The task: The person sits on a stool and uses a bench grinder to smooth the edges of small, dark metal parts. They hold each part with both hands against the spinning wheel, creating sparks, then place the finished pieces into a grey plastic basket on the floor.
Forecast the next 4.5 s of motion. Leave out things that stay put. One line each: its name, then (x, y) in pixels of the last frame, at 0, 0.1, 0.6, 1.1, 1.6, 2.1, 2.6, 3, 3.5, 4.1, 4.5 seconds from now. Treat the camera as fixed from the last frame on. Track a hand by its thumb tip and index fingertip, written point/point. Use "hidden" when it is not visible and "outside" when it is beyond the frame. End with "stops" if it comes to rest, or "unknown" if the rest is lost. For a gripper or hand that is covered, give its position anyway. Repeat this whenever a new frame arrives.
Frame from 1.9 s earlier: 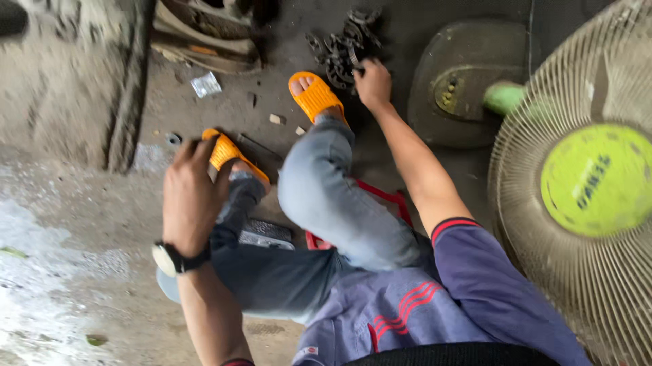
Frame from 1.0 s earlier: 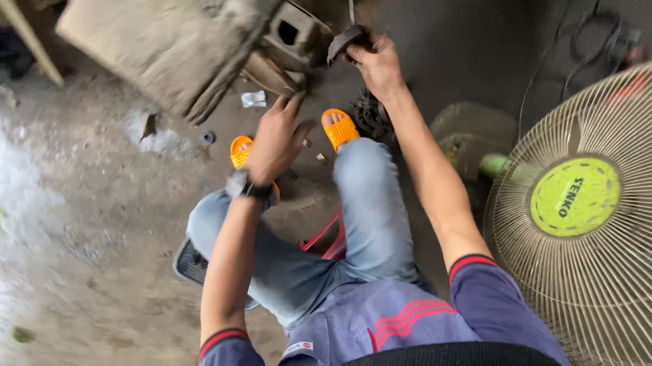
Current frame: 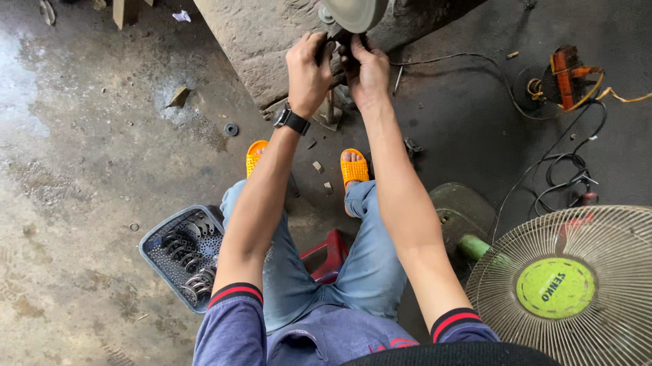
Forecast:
left hand: (331, 43)/(330, 39) (331, 43)/(331, 37) (330, 41)/(332, 38) (329, 43)/(329, 41) (333, 41)/(334, 34) (336, 39)/(337, 36) (336, 48)/(334, 46) (331, 51)/(328, 56) (332, 45)/(331, 50) (332, 64)/(327, 74) (334, 57)/(327, 69)

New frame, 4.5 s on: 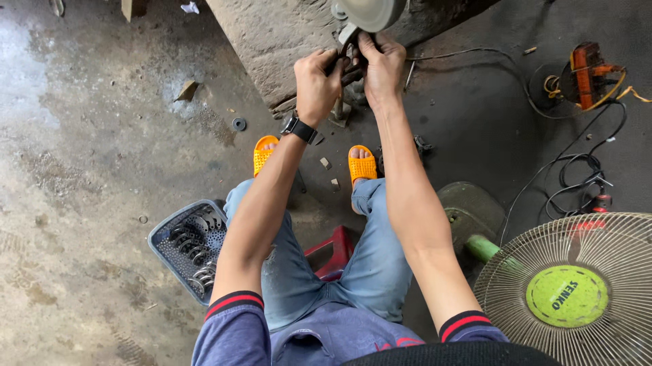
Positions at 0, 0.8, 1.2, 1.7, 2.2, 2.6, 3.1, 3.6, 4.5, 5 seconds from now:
curved metal brake shoe: (347, 36) (338, 35) (341, 33) (340, 31) (334, 30) (345, 39) (340, 35) (344, 33) (340, 34) (331, 41)
left hand: (346, 57)/(338, 70) (332, 59)/(323, 73) (331, 53)/(322, 66) (330, 49)/(324, 59) (324, 56)/(318, 68) (334, 64)/(326, 74) (333, 60)/(324, 74) (337, 52)/(331, 63) (330, 56)/(321, 70) (315, 60)/(314, 67)
right hand: (358, 34)/(355, 39) (347, 34)/(344, 37) (350, 35)/(348, 31) (352, 35)/(350, 31) (342, 35)/(337, 34) (353, 41)/(350, 37) (350, 35)/(347, 41) (357, 32)/(356, 32) (350, 34)/(346, 37) (338, 43)/(335, 44)

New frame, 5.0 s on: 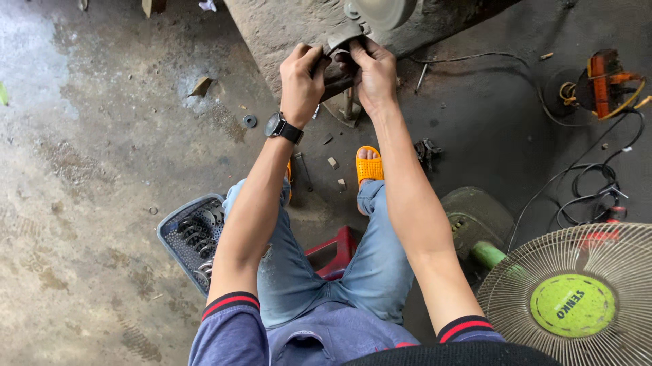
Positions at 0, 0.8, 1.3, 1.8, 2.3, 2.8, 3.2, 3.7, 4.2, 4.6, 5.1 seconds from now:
curved metal brake shoe: (343, 37) (367, 35) (369, 35) (364, 36) (366, 34) (366, 35) (348, 31) (359, 29) (345, 35) (366, 35) (371, 38)
left hand: (326, 55)/(325, 62) (359, 34)/(362, 31) (360, 34)/(362, 28) (353, 43)/(352, 39) (354, 36)/(355, 33) (356, 38)/(356, 34) (329, 46)/(329, 39) (347, 41)/(347, 33) (326, 48)/(327, 39) (354, 45)/(354, 40) (363, 34)/(363, 32)
right hand: (350, 40)/(348, 40) (384, 35)/(381, 32) (383, 34)/(381, 34) (375, 43)/(375, 39) (377, 36)/(374, 35) (381, 35)/(381, 28) (353, 39)/(350, 35) (370, 34)/(368, 26) (351, 41)/(349, 35) (378, 40)/(377, 35) (383, 35)/(384, 35)

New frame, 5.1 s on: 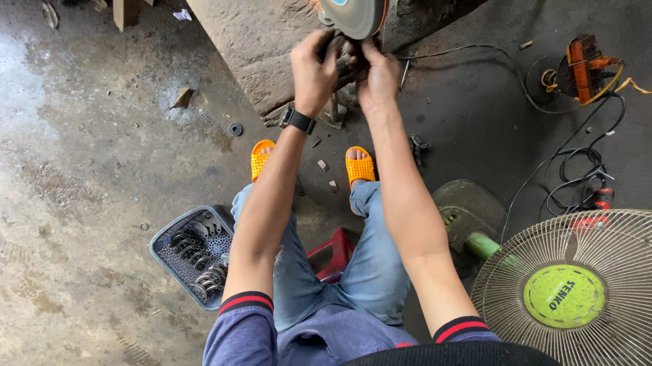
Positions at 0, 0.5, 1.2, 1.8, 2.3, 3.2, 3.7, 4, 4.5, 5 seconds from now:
curved metal brake shoe: (348, 43) (360, 44) (358, 43) (345, 42) (351, 42) (336, 39) (323, 38) (346, 40) (328, 39) (317, 37)
left hand: (340, 40)/(340, 38) (349, 44)/(350, 41) (350, 48)/(349, 39) (333, 59)/(332, 50) (342, 48)/(339, 41) (326, 52)/(324, 45) (307, 56)/(306, 46) (331, 42)/(333, 38) (316, 60)/(314, 54) (307, 60)/(304, 57)
right hand: (362, 38)/(362, 38) (372, 31)/(373, 29) (375, 31)/(373, 33) (357, 45)/(358, 43) (365, 38)/(362, 37) (349, 39)/(348, 37) (331, 42)/(329, 38) (357, 37)/(357, 34) (338, 42)/(337, 38) (328, 40)/(323, 40)

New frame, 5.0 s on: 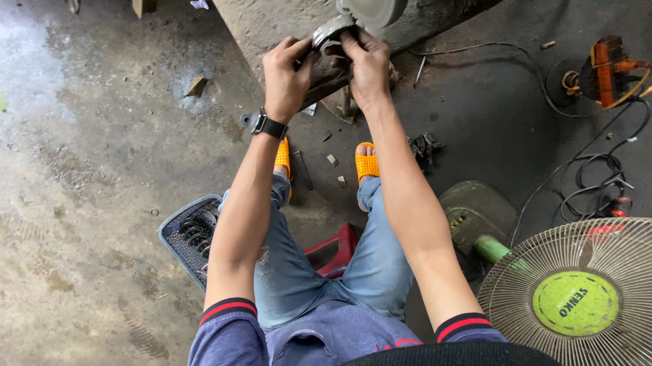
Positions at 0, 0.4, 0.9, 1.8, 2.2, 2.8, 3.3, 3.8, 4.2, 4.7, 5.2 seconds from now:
curved metal brake shoe: (332, 28) (357, 34) (383, 40) (352, 42) (368, 36) (345, 54) (284, 153) (142, 279) (218, 243) (214, 246) hidden
left hand: (321, 51)/(318, 48) (338, 53)/(338, 47) (365, 39)/(357, 48) (332, 59)/(334, 56) (352, 42)/(351, 44) (328, 80)/(328, 72) (288, 183)/(278, 169) (160, 277)/(155, 276) (226, 239)/(226, 240) (221, 243)/(221, 243) (198, 234)/(189, 234)
right hand: (343, 31)/(338, 31) (367, 43)/(361, 42) (397, 37)/(389, 38) (361, 46)/(361, 41) (381, 33)/(380, 31) (353, 51)/(351, 54) (320, 121)/(322, 129) (386, 132)/(383, 129) (404, 137)/(403, 135) (393, 145)/(393, 142) (382, 150)/(380, 145)

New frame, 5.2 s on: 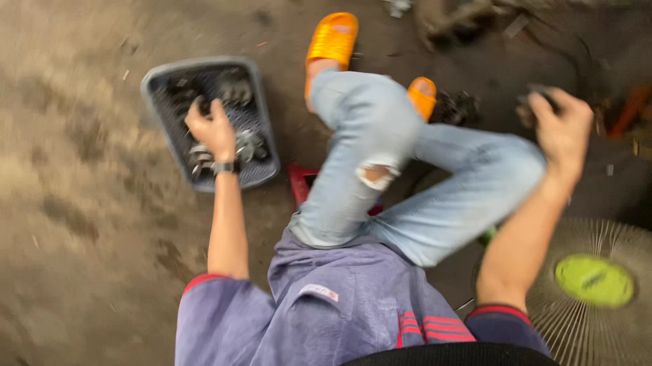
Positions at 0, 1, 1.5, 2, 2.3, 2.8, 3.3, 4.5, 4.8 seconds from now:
curved metal brake shoe: hidden (456, 120) (460, 103) (595, 90) (651, 56) outside outside outside outside
left hand: (215, 103)/(200, 99) (532, 93)/(541, 76) (514, 98)/(524, 76) (511, 104)/(512, 88) (592, 89)/(615, 60) outside outside outside outside
right hand: (533, 98)/(529, 92) (429, 160)/(435, 167) (461, 105)/(463, 107) (572, 98)/(596, 89) (628, 72)/outside outside outside outside outside

